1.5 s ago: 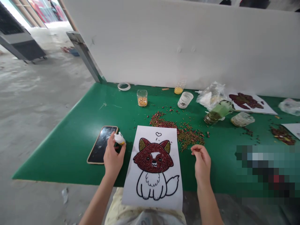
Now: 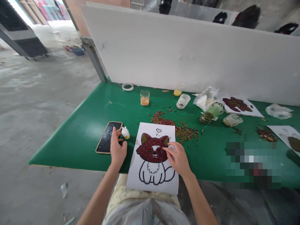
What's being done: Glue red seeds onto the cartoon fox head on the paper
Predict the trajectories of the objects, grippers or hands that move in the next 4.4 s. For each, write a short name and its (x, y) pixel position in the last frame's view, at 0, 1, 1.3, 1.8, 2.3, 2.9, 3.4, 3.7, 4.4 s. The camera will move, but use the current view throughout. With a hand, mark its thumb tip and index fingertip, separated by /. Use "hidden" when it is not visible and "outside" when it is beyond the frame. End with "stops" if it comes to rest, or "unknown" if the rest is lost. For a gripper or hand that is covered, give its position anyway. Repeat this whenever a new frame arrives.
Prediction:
right hand: (169, 152)/(163, 148) (184, 147)/(180, 150) (186, 147)/(180, 143) (186, 149)/(184, 141) (180, 150)/(177, 145) (183, 149)/(179, 146) (175, 151)/(173, 151) (182, 149)/(178, 147) (181, 149)/(178, 148)

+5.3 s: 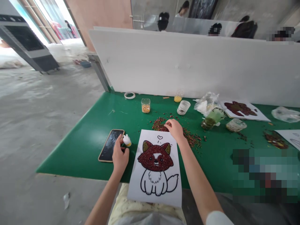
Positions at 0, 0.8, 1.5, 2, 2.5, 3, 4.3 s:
right hand: (166, 124)/(166, 125) (161, 121)/(160, 123) (158, 126)/(160, 125) (169, 123)/(168, 124) (171, 123)/(170, 123) (173, 121)/(170, 122) (214, 150)/(212, 145)

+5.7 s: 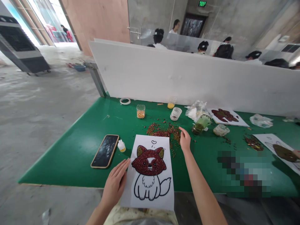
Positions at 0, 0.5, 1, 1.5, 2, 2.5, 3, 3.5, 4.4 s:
white paper with cartoon fox drawing: (149, 169) (149, 169) (149, 170) (143, 172) stops
left hand: (125, 175)/(131, 162) (126, 184)/(133, 179) (123, 186)/(132, 180) (116, 191)/(125, 184) stops
right hand: (182, 131)/(179, 126) (177, 135)/(172, 131) (176, 133)/(173, 132) (174, 132)/(172, 132) (173, 134)/(171, 134) (167, 135)/(166, 137) (173, 134)/(172, 137) (176, 133)/(173, 134) (171, 137)/(168, 131)

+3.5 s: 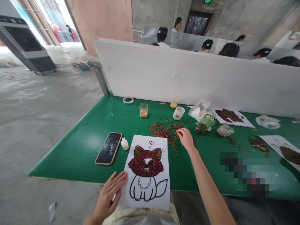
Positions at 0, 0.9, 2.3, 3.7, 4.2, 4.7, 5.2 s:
right hand: (179, 132)/(176, 133) (174, 136)/(170, 130) (174, 140)/(170, 136) (169, 134)/(168, 136) (169, 134)/(168, 135) (170, 134)/(169, 135) (168, 135)/(167, 136)

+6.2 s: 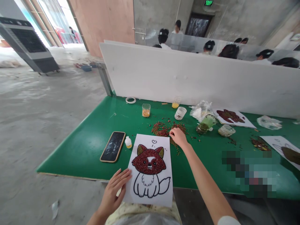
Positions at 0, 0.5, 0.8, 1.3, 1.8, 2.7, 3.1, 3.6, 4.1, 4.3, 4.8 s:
right hand: (171, 134)/(170, 135) (171, 134)/(170, 136) (170, 134)/(170, 135) (169, 135)/(169, 137) (159, 158)/(159, 162) (160, 158)/(159, 159) stops

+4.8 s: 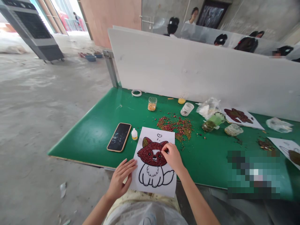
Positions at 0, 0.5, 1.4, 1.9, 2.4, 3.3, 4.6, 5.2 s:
left hand: (130, 174)/(138, 166) (130, 175)/(138, 167) (130, 175)/(138, 167) (137, 175)/(145, 164) (132, 177)/(141, 167) (120, 150)/(123, 141) (122, 145)/(120, 139) (128, 133)/(117, 127)
right hand: (164, 150)/(164, 152) (165, 149)/(165, 151) (196, 147)/(191, 148) (180, 155)/(176, 157) (182, 164)/(178, 157) (206, 153)/(199, 160) (196, 151)/(192, 157) (196, 151)/(191, 156)

